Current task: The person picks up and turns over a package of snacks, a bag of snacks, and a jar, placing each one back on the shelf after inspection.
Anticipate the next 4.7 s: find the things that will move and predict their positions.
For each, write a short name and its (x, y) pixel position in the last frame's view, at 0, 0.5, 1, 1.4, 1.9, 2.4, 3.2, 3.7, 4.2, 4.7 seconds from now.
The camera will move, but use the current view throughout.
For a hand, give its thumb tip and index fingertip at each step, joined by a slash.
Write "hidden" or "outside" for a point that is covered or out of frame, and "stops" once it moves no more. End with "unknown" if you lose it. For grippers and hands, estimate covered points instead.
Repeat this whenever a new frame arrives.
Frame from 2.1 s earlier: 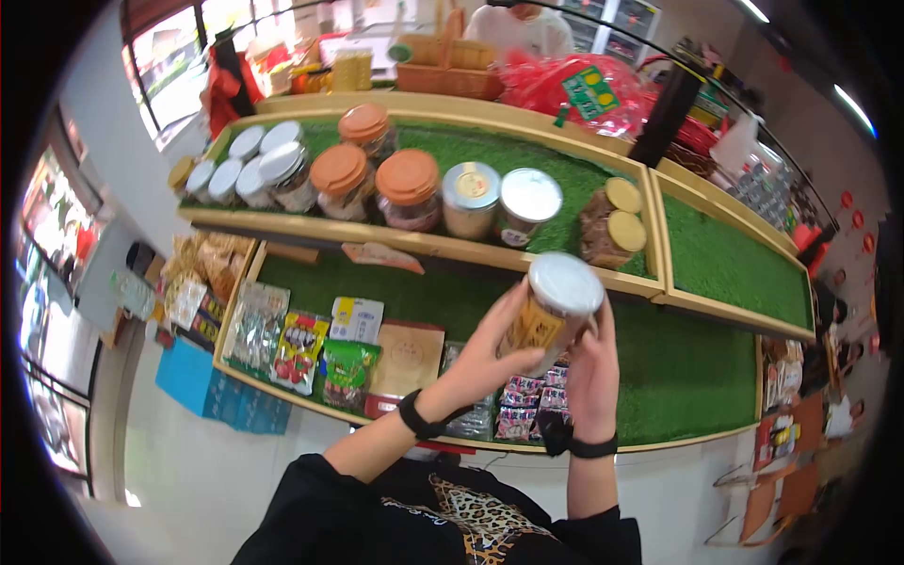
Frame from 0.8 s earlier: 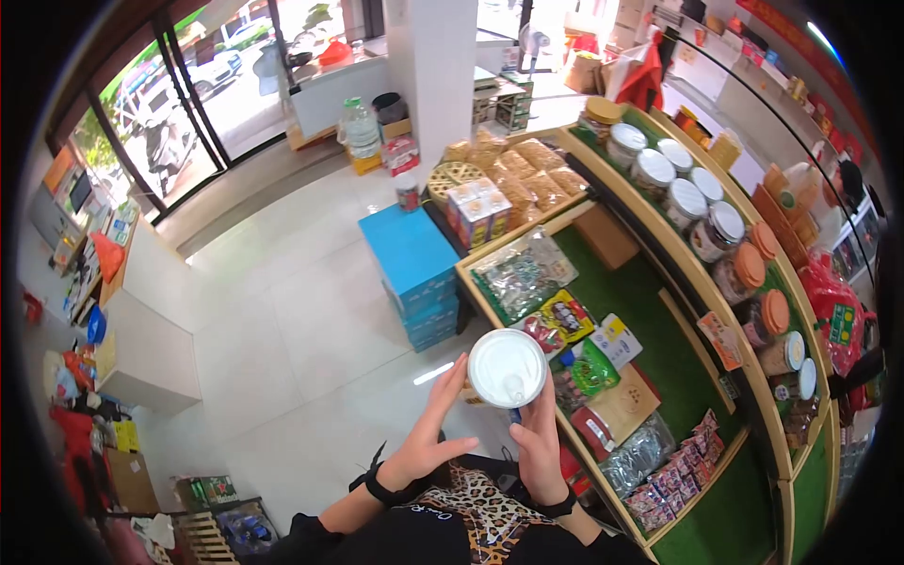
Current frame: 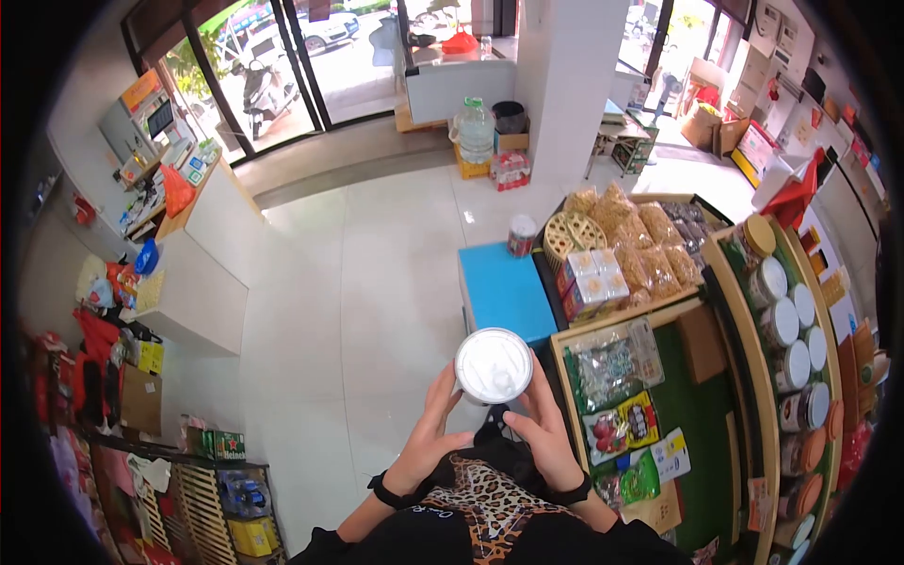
yellow-label snack jar with silver lid: (493, 369) (521, 280) (527, 222) (533, 196) (531, 204) stops
left hand: (475, 438)/(453, 365) (510, 307)/(492, 261) (505, 226)/(508, 205) (508, 191)/(518, 180) (505, 195)/(520, 187) (508, 190)/(513, 186) (532, 254)/(536, 257) (588, 394)/(600, 392) (607, 513)/(617, 511) (680, 528)/(688, 524)
right hand: (507, 417)/(531, 354) (545, 298)/(554, 259) (542, 217)/(549, 208) (554, 185)/(551, 187) (548, 194)/(547, 197) (542, 202)/(547, 209) (620, 323)/(614, 314) (608, 520)/(611, 501) outside unknown

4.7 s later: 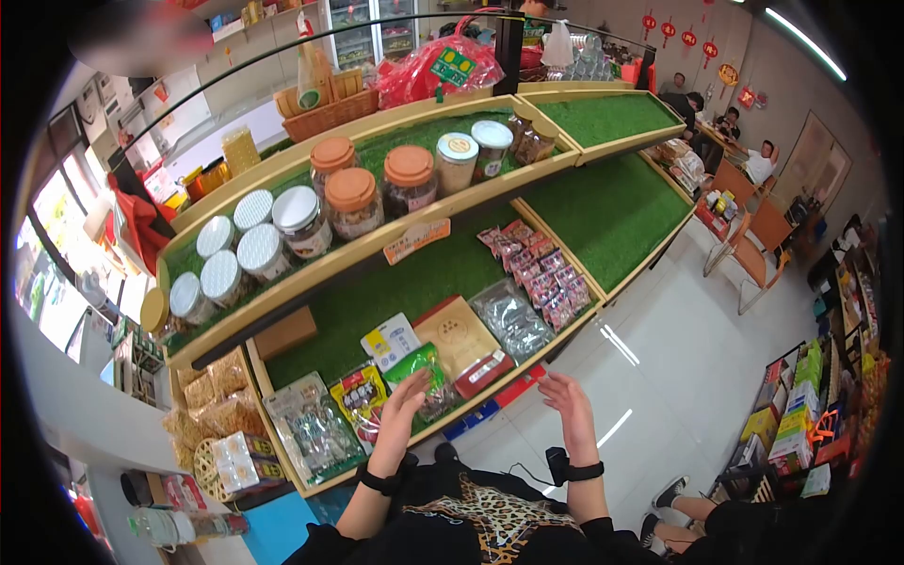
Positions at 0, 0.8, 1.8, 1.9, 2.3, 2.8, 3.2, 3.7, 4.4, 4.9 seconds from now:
dark-label snack jar with silver lid: (489, 148) (489, 148) (502, 149) (506, 153) (539, 144) (478, 297) (413, 451) outside outside outside
left hand: (421, 396)/(423, 373) (434, 315)/(431, 304) (528, 174)/(490, 153) (529, 176)/(489, 152) (566, 182)/(520, 144) (525, 314)/(457, 315) (479, 472)/(392, 488) outside outside outside

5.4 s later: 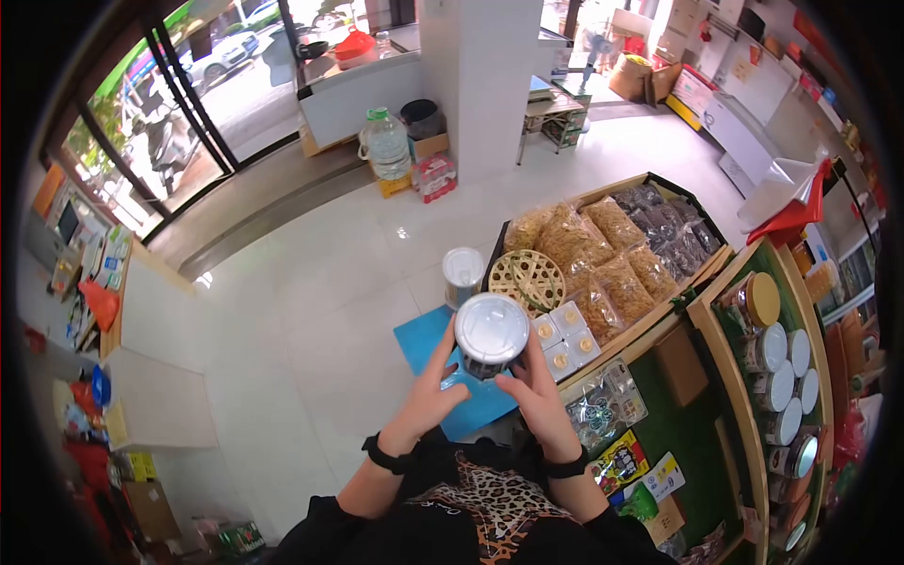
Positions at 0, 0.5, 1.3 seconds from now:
dark-label snack jar with silver lid: (490, 335) (464, 227) (464, 233)
left hand: (464, 391)/(454, 319) (432, 263)/(442, 211) (437, 264)/(433, 215)
right hand: (500, 377)/(525, 322) (479, 252)/(495, 226) (476, 258)/(497, 237)

